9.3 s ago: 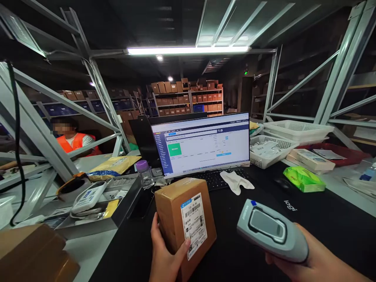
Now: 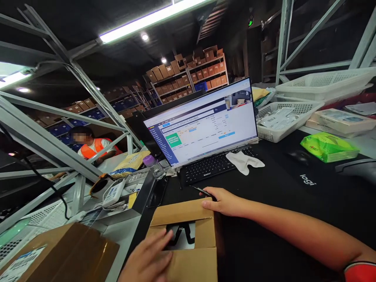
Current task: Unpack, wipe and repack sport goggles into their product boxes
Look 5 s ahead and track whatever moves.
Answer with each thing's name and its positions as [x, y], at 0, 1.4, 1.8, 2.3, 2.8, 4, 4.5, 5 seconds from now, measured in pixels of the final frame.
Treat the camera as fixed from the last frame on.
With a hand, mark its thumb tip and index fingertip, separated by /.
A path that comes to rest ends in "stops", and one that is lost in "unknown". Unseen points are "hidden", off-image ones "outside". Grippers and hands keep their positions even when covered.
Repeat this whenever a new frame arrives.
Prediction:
brown cardboard shipping box: [185, 243] [189, 239] [166, 229] [168, 235] [167, 234] [158, 239] [160, 236] [161, 233]
slim utility knife: [203, 192] hidden [233, 177] [183, 280] [174, 267] [195, 233] hidden hidden
product box sleeve with goggle print: [181, 235] [181, 235] [168, 221] [159, 221] [156, 224] [151, 230] [154, 228] [156, 225]
left hand: [164, 257]/[174, 242] [184, 207]/[187, 201] [156, 212]/[151, 191] [143, 224]/[137, 224] [140, 227]/[135, 224] [118, 242]/[126, 225] unknown
right hand: [202, 201]/[200, 198] [236, 199]/[227, 194] [246, 179]/[235, 174] [205, 275]/[188, 264] [196, 259]/[179, 251] [204, 232]/[200, 234] [259, 159]/[262, 156] [253, 151]/[254, 148]

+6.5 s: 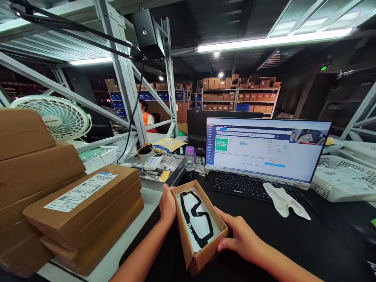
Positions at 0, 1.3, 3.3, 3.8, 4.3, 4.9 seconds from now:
brown cardboard shipping box: [198, 223] [224, 212] hidden hidden [143, 204] [143, 204]
frosted plastic pouch with strap: hidden hidden [246, 213] [271, 212] [213, 205] [181, 245]
product box sleeve with goggle print: [198, 219] hidden [232, 228] [232, 228] [232, 228] [228, 226]
left hand: [177, 185]/[177, 190] [219, 223]/[215, 181] unknown
right hand: [213, 254]/[207, 207] outside/[247, 204] [262, 228]/[251, 220] [289, 190]/[283, 186] [237, 208]/[235, 212] [250, 256]/[230, 204]

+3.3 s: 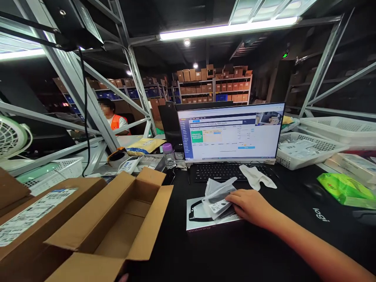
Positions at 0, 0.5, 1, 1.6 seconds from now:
frosted plastic pouch with strap: [220, 197] [240, 191] [182, 198] [160, 243]
right hand: [235, 206]/[226, 202] [253, 169]/[249, 166] [206, 196]/[204, 199] [228, 232]/[208, 192]

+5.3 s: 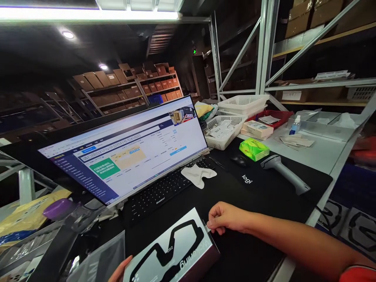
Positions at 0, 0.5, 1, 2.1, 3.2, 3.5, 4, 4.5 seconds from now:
product box sleeve with goggle print: [170, 255] [147, 270] outside [88, 279] [116, 270] outside outside outside
white inner box tray: hidden [207, 214] [206, 225] [213, 219] [225, 260] stops
black goggle case: hidden [204, 210] [203, 222] hidden [192, 206] [192, 206] [192, 206] hidden
small paper cards: hidden hidden hidden hidden [196, 235] [194, 237] [192, 239] [195, 225]
right hand: [206, 226]/[213, 230] [218, 201]/[224, 203] [238, 216]/[221, 199] [224, 189]/[222, 201] [237, 225]/[219, 198] [209, 249]/[194, 227] [215, 248]/[194, 240] [196, 232]/[199, 229]

